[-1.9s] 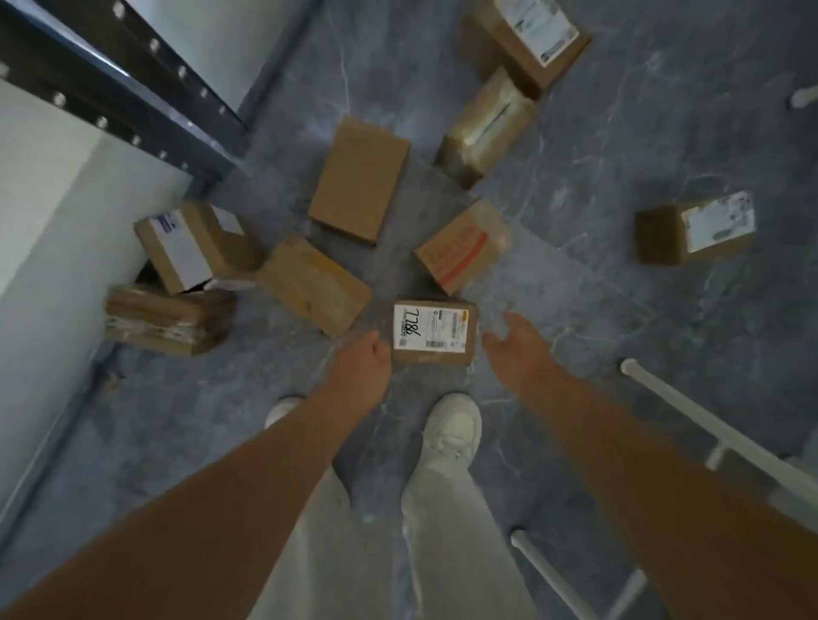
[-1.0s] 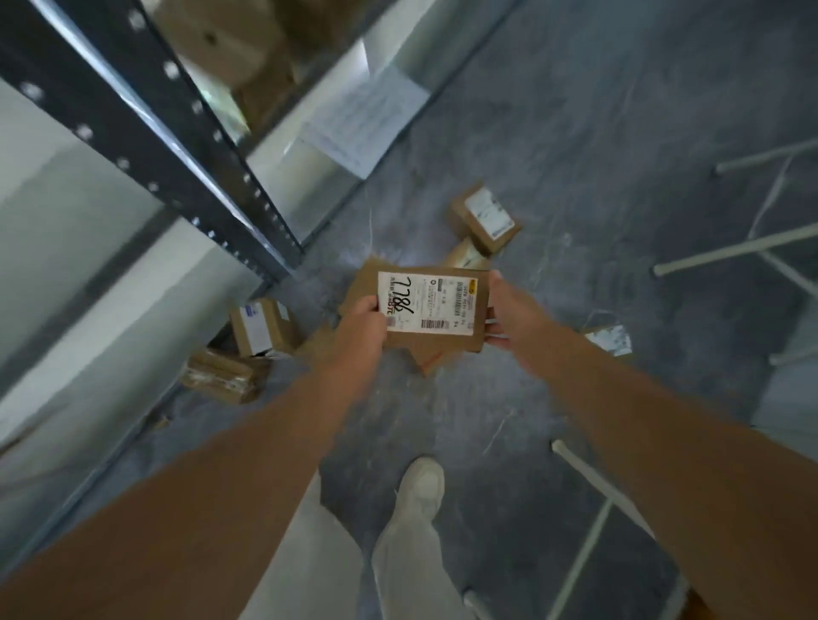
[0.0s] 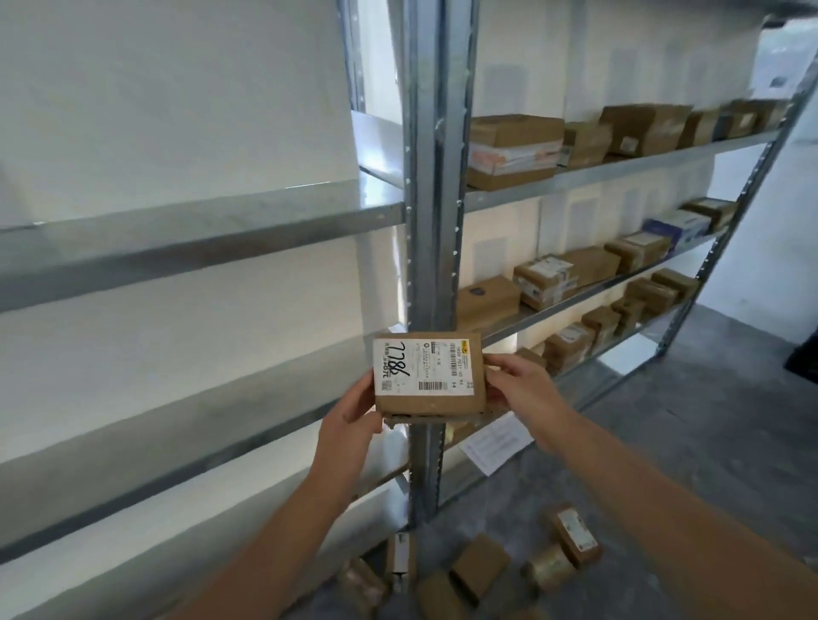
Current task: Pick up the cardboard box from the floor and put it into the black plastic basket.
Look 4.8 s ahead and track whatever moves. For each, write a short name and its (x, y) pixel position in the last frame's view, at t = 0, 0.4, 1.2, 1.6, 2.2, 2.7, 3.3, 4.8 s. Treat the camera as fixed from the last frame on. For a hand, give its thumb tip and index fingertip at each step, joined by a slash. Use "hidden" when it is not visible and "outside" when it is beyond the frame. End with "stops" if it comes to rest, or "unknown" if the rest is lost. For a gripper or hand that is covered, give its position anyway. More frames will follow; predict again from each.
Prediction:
small cardboard box with white label marked 7786: (429, 375) (138, 480) outside hidden hidden hidden hidden hidden
left hand: (391, 406)/(391, 364) (31, 544)/(46, 509) outside unknown
right hand: (489, 374)/(474, 364) (230, 438)/(224, 443) outside outside unknown

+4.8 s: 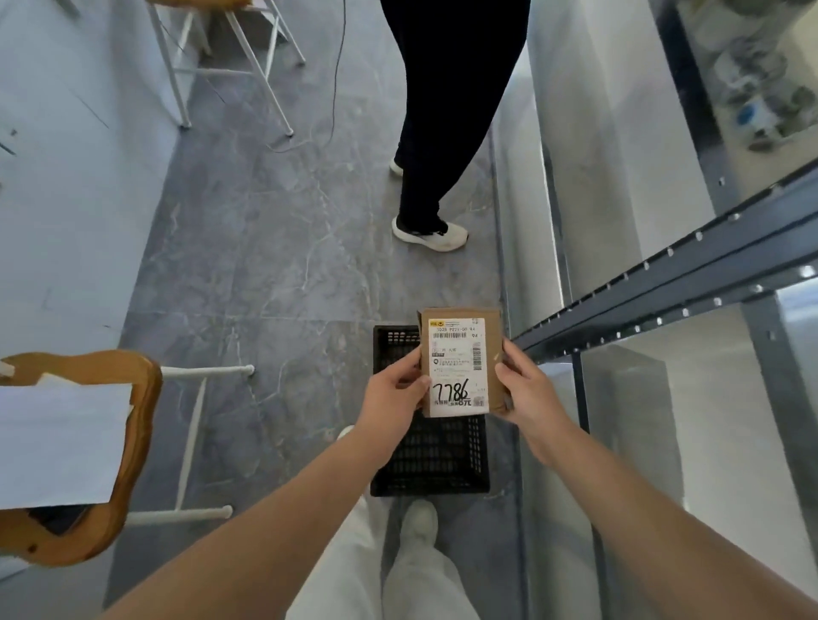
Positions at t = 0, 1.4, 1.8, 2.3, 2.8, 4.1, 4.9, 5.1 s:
small cardboard box with white label marked 7786: (461, 362) (403, 367) (400, 362) (401, 352) (401, 352) hidden hidden hidden
left hand: (425, 382)/(430, 345) (409, 391)/(410, 367) (401, 388)/(405, 364) (412, 369)/(413, 346) (539, 102)/(522, 55) unknown
right hand: (500, 368)/(493, 336) (417, 382)/(413, 363) (410, 380)/(412, 361) (418, 362)/(420, 339) (559, 148)/(608, 81) unknown

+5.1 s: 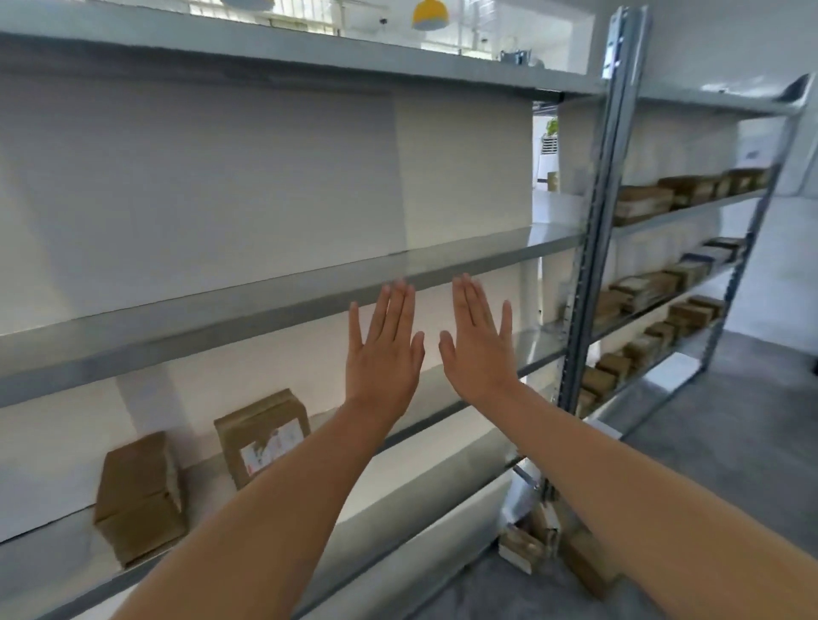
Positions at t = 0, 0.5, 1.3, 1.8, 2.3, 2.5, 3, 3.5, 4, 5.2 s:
left hand: (418, 332)/(401, 286) (570, 341)/(566, 302) (629, 349)/(631, 317) (727, 354)/(733, 320) outside outside outside outside outside outside/(810, 579)
right hand: (445, 326)/(464, 278) (619, 358)/(646, 307) (713, 369)/(752, 333) (816, 370)/outside outside outside outside outside outside outside

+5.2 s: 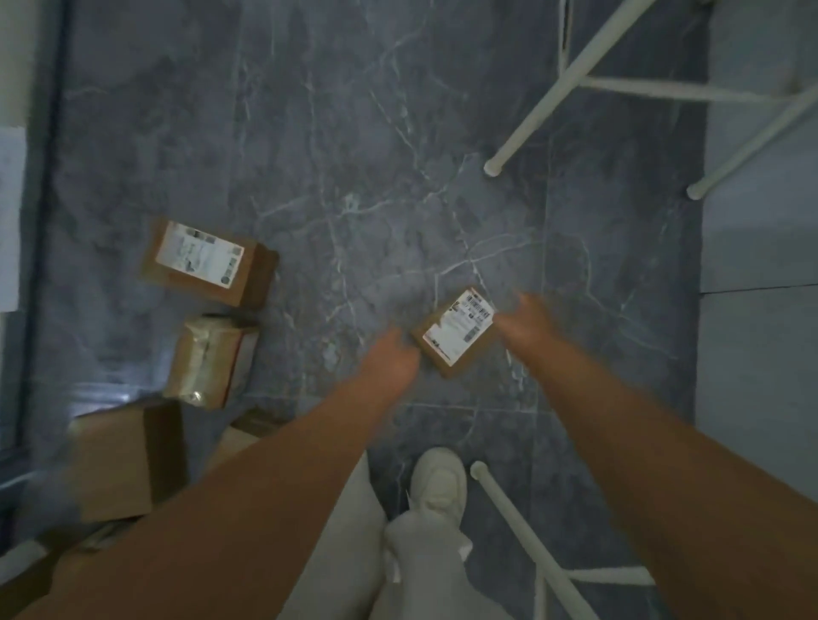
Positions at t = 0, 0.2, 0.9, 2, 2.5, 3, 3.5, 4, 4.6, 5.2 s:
left hand: (415, 349)/(405, 334) (438, 314)/(428, 302) unknown
right hand: (491, 325)/(499, 313) (477, 330)/(471, 332) unknown

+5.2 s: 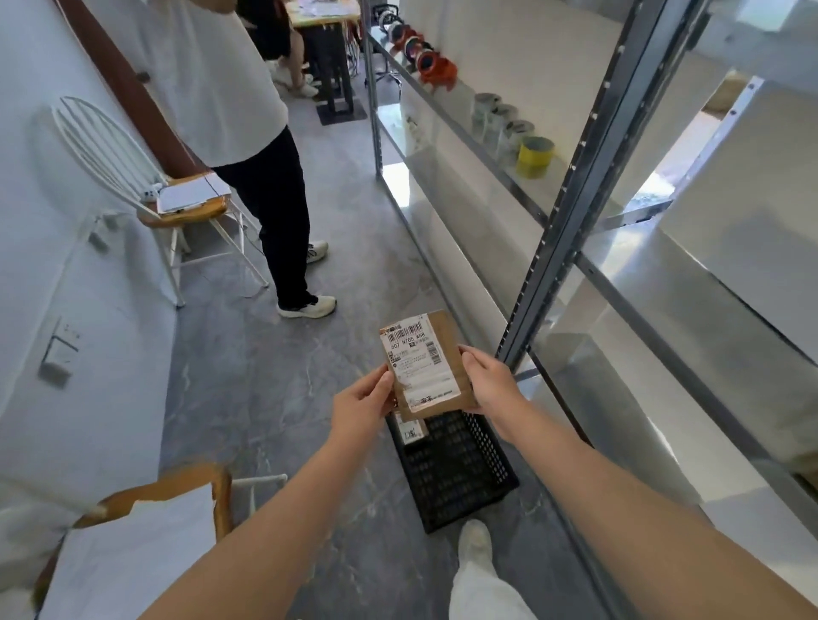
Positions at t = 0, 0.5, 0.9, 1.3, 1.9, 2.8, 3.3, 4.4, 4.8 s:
small cardboard box with white barcode label: (427, 364) (482, 356) (459, 397) (451, 416) (436, 416) (462, 337) hidden hidden hidden
left hand: (391, 380)/(394, 367) (469, 366)/(463, 351) (447, 403)/(444, 385) (441, 422)/(437, 412) (434, 436)/(430, 426) (432, 225)/(423, 211) (585, 19)/outside (800, 110)/outside unknown
right hand: (465, 353)/(451, 346) (513, 357)/(502, 351) (482, 388)/(470, 376) (460, 416)/(451, 405) (443, 423)/(446, 412) (458, 204)/(471, 186) outside outside unknown

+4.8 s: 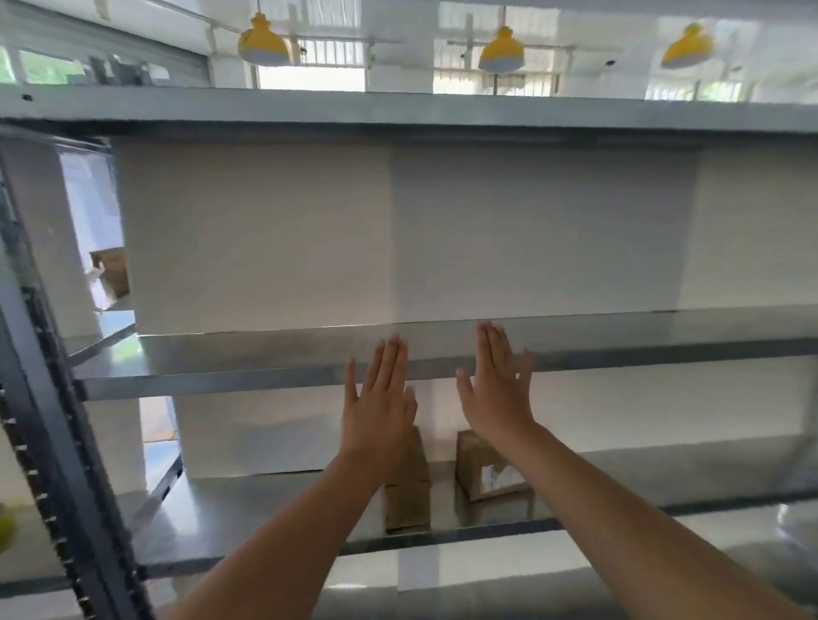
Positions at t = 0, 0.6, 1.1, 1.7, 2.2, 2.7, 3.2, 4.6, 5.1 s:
left hand: (410, 382)/(396, 337) outside outside outside outside outside outside outside outside
right hand: (462, 363)/(488, 318) outside outside outside outside outside outside outside outside

